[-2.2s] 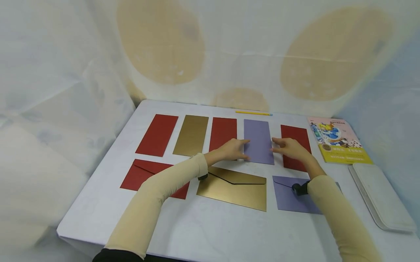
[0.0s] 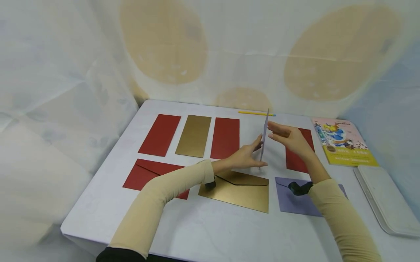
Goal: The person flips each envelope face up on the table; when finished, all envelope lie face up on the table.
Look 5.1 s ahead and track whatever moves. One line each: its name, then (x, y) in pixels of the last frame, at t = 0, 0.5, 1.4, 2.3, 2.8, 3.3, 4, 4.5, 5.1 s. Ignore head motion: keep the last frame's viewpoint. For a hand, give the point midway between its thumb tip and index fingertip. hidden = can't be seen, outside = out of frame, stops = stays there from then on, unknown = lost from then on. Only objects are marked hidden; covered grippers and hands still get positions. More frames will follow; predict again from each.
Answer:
purple envelope: (264, 135) (258, 137) (260, 142) (263, 145) stops
left hand: (265, 148) (257, 145) (252, 149) (254, 154) (258, 158) (258, 157) (241, 152) (226, 147) (221, 145)
right hand: (270, 129) (268, 136) (268, 151) (271, 151) (273, 155) (272, 153) (259, 146) (244, 142) (236, 139)

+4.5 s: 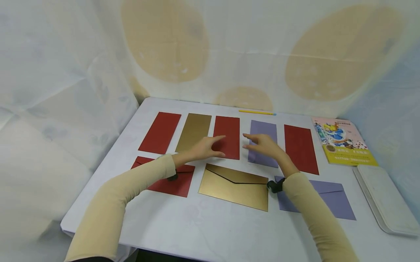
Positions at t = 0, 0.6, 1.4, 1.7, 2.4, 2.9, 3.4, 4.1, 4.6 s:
red envelope: (226, 136) (226, 136) (227, 137) (228, 136) (230, 139) (230, 138) (229, 139) (232, 132) (234, 129)
right hand: (244, 141) (236, 137) (237, 135) (237, 133) (239, 137) (240, 138) (241, 137) (243, 129) (238, 126)

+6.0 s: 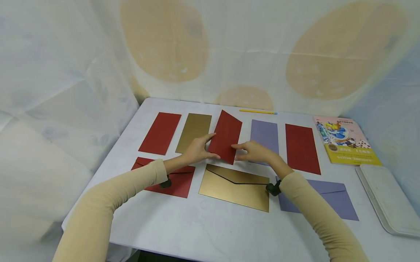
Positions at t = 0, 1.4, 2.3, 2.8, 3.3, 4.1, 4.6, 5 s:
gold envelope: (194, 133) (194, 133) (194, 133) (194, 133) (195, 133) (196, 131) (200, 126) (201, 126)
left hand: (218, 145) (224, 152) (206, 151) (189, 146) (188, 145) (192, 145) (196, 143) (200, 141)
right hand: (234, 153) (239, 154) (223, 147) (205, 142) (200, 143) (203, 133) (203, 129) (199, 128)

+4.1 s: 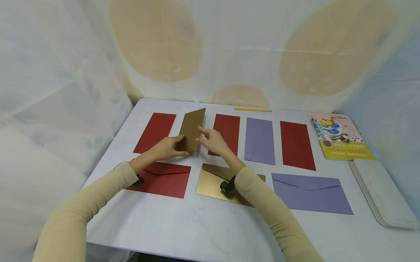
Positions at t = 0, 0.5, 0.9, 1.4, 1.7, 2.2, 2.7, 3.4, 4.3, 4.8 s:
left hand: (187, 144) (192, 143) (195, 141) (189, 133) (182, 136) (180, 139) (183, 145) (187, 145) (186, 147) (168, 146)
right hand: (198, 132) (197, 129) (193, 127) (191, 128) (192, 139) (192, 151) (199, 152) (200, 151) (201, 151) (190, 148)

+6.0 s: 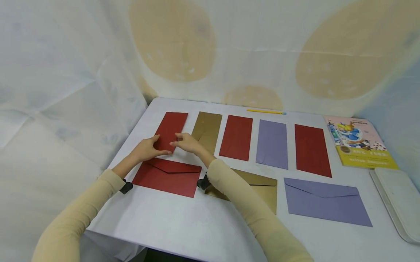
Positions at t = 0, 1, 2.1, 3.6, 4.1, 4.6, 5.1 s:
red envelope: (169, 132) (177, 122) (166, 125) (171, 129) stops
left hand: (165, 143) (174, 139) (159, 133) (161, 141) (165, 143) (167, 144) (174, 144)
right hand: (174, 138) (174, 127) (169, 140) (175, 149) (175, 149) (176, 150) (182, 147)

